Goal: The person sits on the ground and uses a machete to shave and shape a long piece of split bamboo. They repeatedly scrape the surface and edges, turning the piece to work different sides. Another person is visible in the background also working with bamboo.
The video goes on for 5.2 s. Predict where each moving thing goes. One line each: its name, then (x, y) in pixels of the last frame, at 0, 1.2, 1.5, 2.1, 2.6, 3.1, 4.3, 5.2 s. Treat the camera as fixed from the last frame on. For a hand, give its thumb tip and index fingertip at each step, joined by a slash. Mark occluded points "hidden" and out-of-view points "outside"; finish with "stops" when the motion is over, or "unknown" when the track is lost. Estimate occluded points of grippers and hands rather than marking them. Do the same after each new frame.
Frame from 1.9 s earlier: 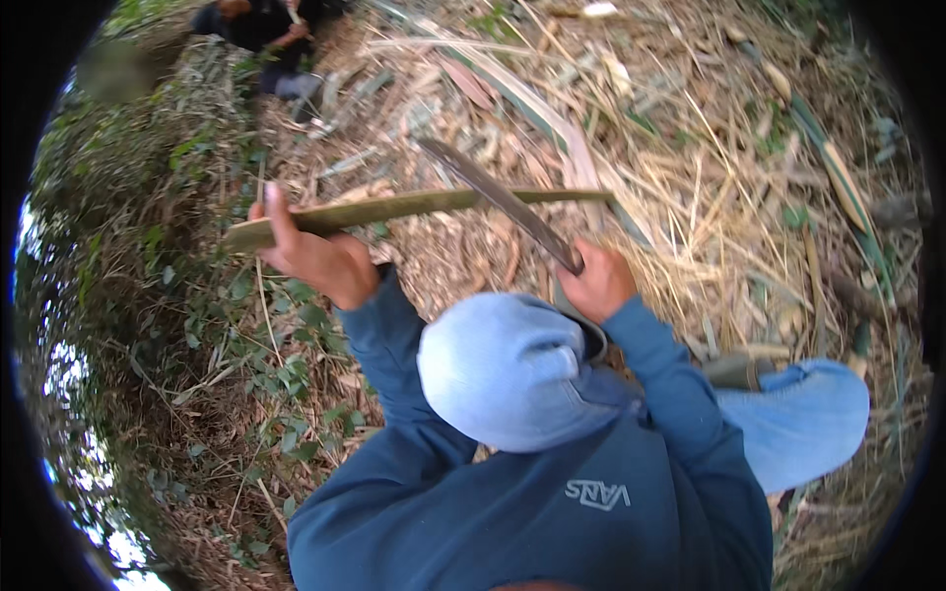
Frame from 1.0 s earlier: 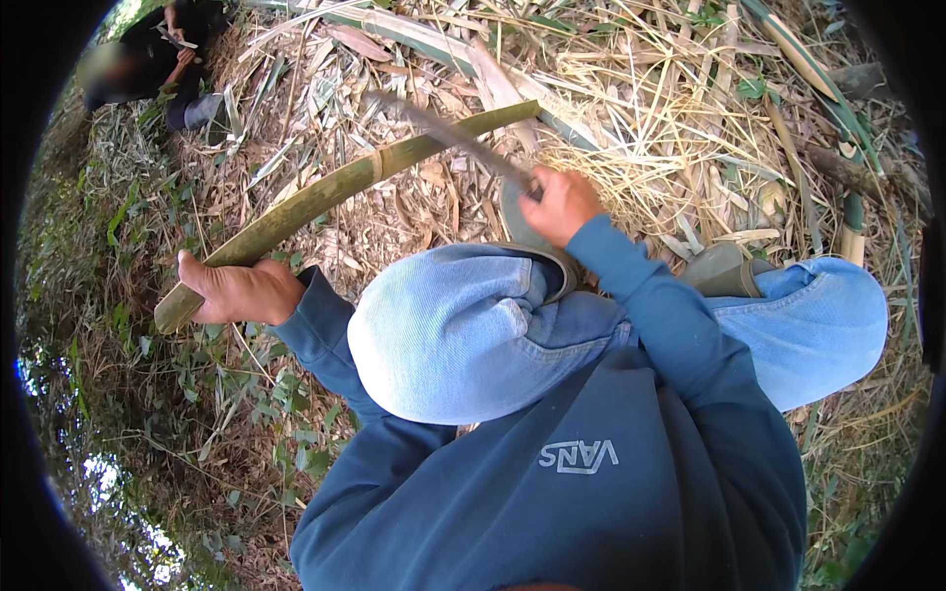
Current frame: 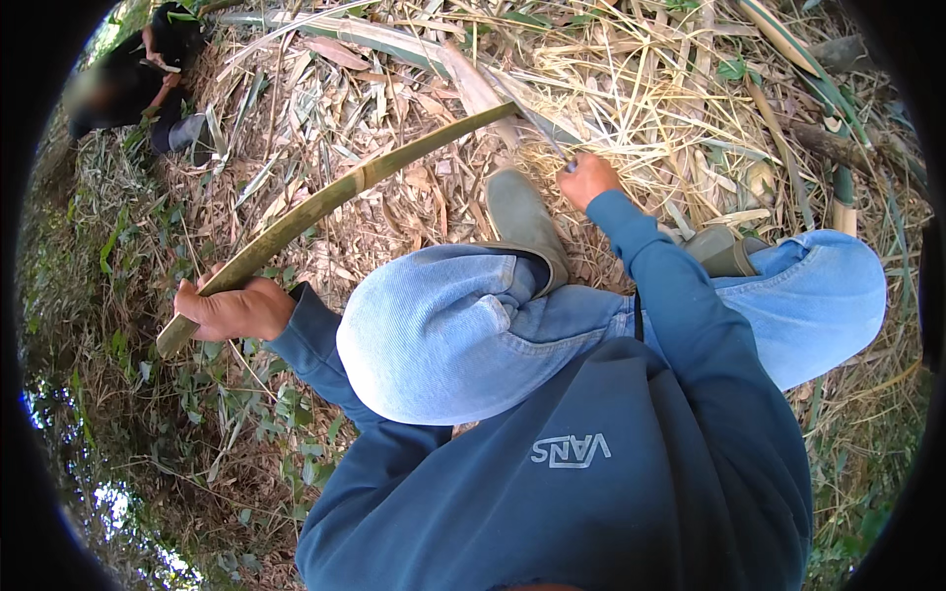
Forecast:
machete: (538, 124) (505, 128) (533, 133) (476, 146) (545, 129) (455, 150) (514, 100) (377, 163)
left hand: (176, 289)/(184, 297) (181, 297)/(193, 301) (186, 300)/(195, 306) (186, 305)/(172, 313) (186, 303)/(168, 307) (186, 323)/(158, 316) (177, 336)/(153, 290) (162, 385)/(158, 339)
right hand: (556, 172)/(567, 174) (548, 178)/(559, 180) (555, 175)/(567, 175) (534, 193)/(546, 190) (569, 172)/(580, 170) (517, 200)/(527, 194) (542, 162)/(557, 164) (479, 208)/(488, 190)

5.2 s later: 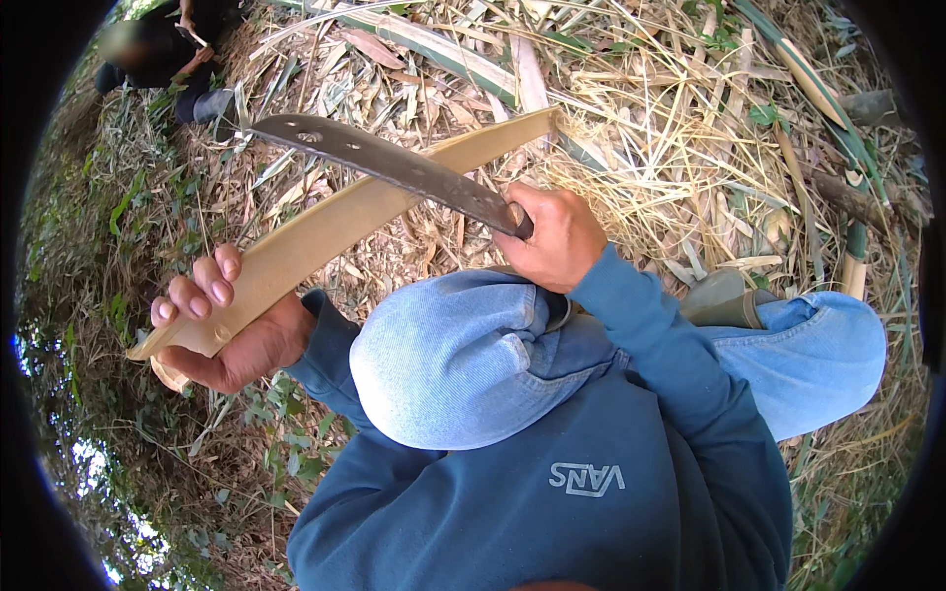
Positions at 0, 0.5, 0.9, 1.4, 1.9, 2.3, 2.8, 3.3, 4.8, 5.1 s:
long split bamboo piece: (362, 208) (379, 204) (387, 194) (386, 203) (391, 211) (393, 207) (395, 200) (389, 191) (320, 135) (301, 144)
machete: (406, 171) (483, 137) (497, 136) (571, 142) (501, 142) (525, 141) (576, 126) (503, 136) (586, 144) (591, 142)
left hand: (165, 365)/(167, 320) (177, 356)/(179, 321) (176, 344)/(180, 316) (179, 366)/(185, 325) (190, 391)/(192, 345) (189, 388)/(195, 346) (187, 373)/(193, 330) (166, 314)/(176, 295) (162, 176)/(179, 148) (160, 173)/(176, 139)
right hand: (502, 230)/(513, 214) (536, 209)/(550, 208) (547, 200)/(561, 202) (584, 184)/(594, 189) (545, 207)/(558, 204) (564, 202)/(576, 203) (591, 187)/(603, 193) (540, 200)/(547, 198) (588, 211)/(608, 196) (594, 205)/(610, 196)

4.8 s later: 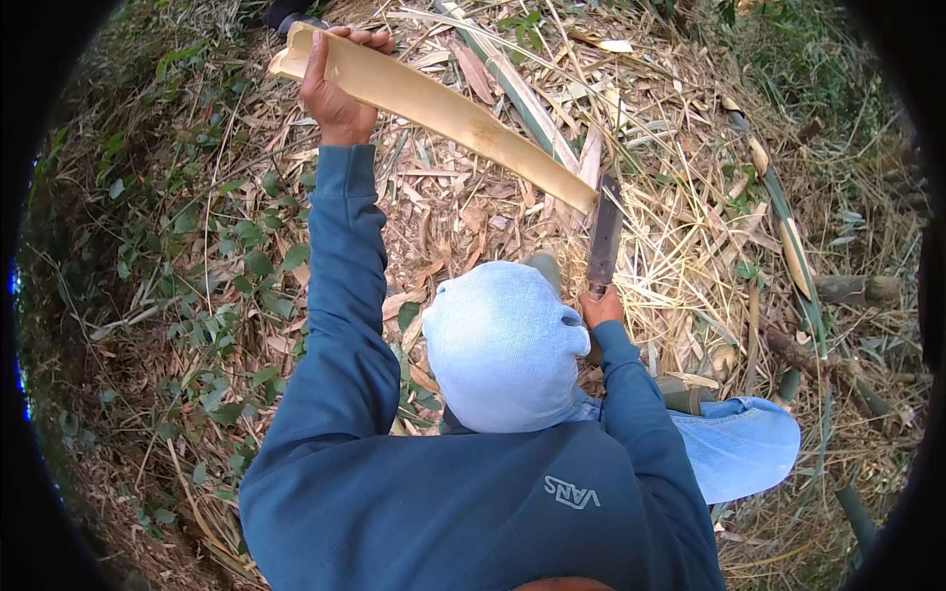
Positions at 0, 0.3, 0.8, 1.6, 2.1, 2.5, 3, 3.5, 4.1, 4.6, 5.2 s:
long split bamboo piece: (458, 118) (440, 113) (434, 69) (554, 21) (510, 45) (526, 37) (546, 66) (545, 79) (574, 79) (568, 76) (568, 73)
machete: (605, 241) (610, 241) (608, 290) stops
left hand: (310, 42)/(343, 33) (306, 38)/(344, 24) outside outside outside outside outside outside outside outside outside
right hand: (582, 293)/(601, 288) (590, 291)/(603, 290) (584, 205)/(593, 174) (621, 208)/(660, 174) (628, 213)/(638, 198) (643, 216)/(652, 203) (645, 216)/(633, 186) (645, 215)/(597, 223) (664, 200)/(599, 233) (665, 205)/(618, 225) (666, 209)/(627, 225)

